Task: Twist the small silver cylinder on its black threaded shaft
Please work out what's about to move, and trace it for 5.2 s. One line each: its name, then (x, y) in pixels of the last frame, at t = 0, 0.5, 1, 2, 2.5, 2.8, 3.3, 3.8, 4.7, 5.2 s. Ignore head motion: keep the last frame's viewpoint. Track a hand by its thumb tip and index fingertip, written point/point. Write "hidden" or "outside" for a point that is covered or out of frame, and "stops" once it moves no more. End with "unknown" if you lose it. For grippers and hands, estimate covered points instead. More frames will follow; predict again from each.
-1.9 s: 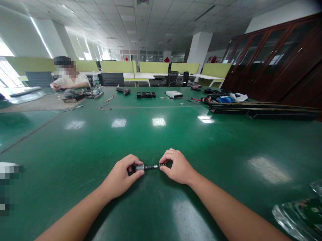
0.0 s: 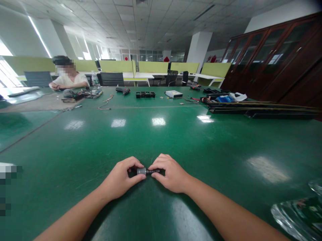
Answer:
black coiled sleeve: (157, 171) (158, 170) (159, 169) (163, 164) (158, 169) (158, 170) (157, 172) (158, 171) (158, 170) (160, 169)
right hand: (152, 175)/(148, 172) (153, 175)/(150, 172) (154, 173)/(152, 170) (160, 167)/(157, 166) (154, 173)/(148, 167) (153, 174)/(149, 171) (152, 175)/(147, 172) (153, 174)/(148, 172) (153, 175)/(152, 172) (157, 172)/(155, 170)

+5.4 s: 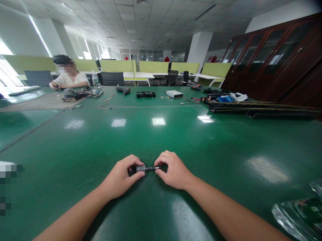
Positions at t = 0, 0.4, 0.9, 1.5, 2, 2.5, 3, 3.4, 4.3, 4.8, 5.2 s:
black coiled sleeve: (162, 167) (164, 165) (162, 165) (158, 171) (158, 171) (157, 172) (158, 171) (158, 171) (160, 168) (167, 162) (163, 165)
right hand: (158, 170)/(156, 168) (161, 167)/(159, 165) (156, 168)/(155, 167) (154, 174)/(149, 171) (153, 176)/(148, 172) (152, 176)/(148, 172) (152, 176)/(150, 173) (152, 177)/(151, 172) (155, 171)/(155, 169) (163, 165)/(162, 164) (158, 169)/(157, 168)

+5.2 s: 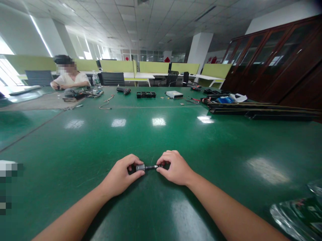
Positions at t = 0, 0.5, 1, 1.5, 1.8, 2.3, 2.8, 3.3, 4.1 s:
black coiled sleeve: (164, 165) (159, 169) (158, 170) (158, 169) (158, 170) (158, 172) (160, 168) (168, 163) (159, 169)
left hand: (143, 172)/(143, 167) (145, 174)/(146, 169) (144, 174)/(146, 167) (144, 175)/(145, 168) (145, 176)/(145, 169) (145, 180)/(144, 172) (144, 175)/(144, 168) (142, 174)/(142, 167) (145, 173)/(146, 169)
right hand: (158, 169)/(158, 168) (154, 171)/(150, 169) (153, 174)/(149, 170) (153, 173)/(149, 170) (153, 175)/(149, 171) (153, 178)/(151, 173) (155, 172)/(154, 170) (164, 166)/(161, 166) (154, 172)/(150, 170)

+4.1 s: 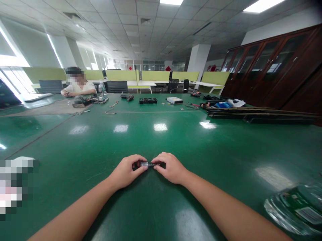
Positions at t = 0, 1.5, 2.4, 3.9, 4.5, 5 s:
right hand: (155, 167)/(151, 165) (154, 169)/(154, 167) (159, 164)/(158, 164) (154, 169)/(150, 166) (156, 170)/(151, 167) (154, 171)/(153, 167)

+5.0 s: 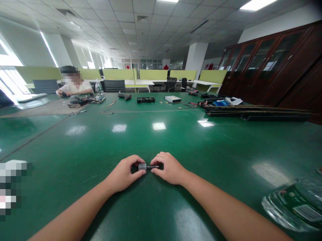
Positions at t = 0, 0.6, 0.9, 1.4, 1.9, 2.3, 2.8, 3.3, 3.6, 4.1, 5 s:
black coiled sleeve: (157, 166) (160, 164) (161, 162) (162, 162) (158, 165) (156, 167) (157, 167) (157, 166) (158, 166) (159, 165) (164, 159)
right hand: (152, 171)/(151, 168) (156, 168)/(155, 166) (160, 164)/(158, 163) (158, 164)/(156, 163) (154, 169)/(148, 165) (152, 171)/(148, 167) (153, 170)/(149, 168) (153, 171)/(151, 168) (154, 170)/(152, 168) (156, 168)/(154, 167) (161, 162)/(159, 162)

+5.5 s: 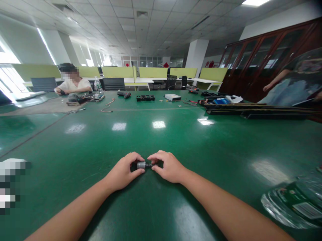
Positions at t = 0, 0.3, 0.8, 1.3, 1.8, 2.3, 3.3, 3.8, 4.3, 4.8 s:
right hand: (154, 167)/(148, 161) (153, 166)/(149, 164) (152, 167)/(148, 165) (151, 169)/(148, 166) (151, 169)/(150, 166) (153, 168)/(152, 166) (161, 162)/(160, 162) (159, 163)/(158, 162) (154, 168)/(148, 164) (153, 169)/(147, 166)

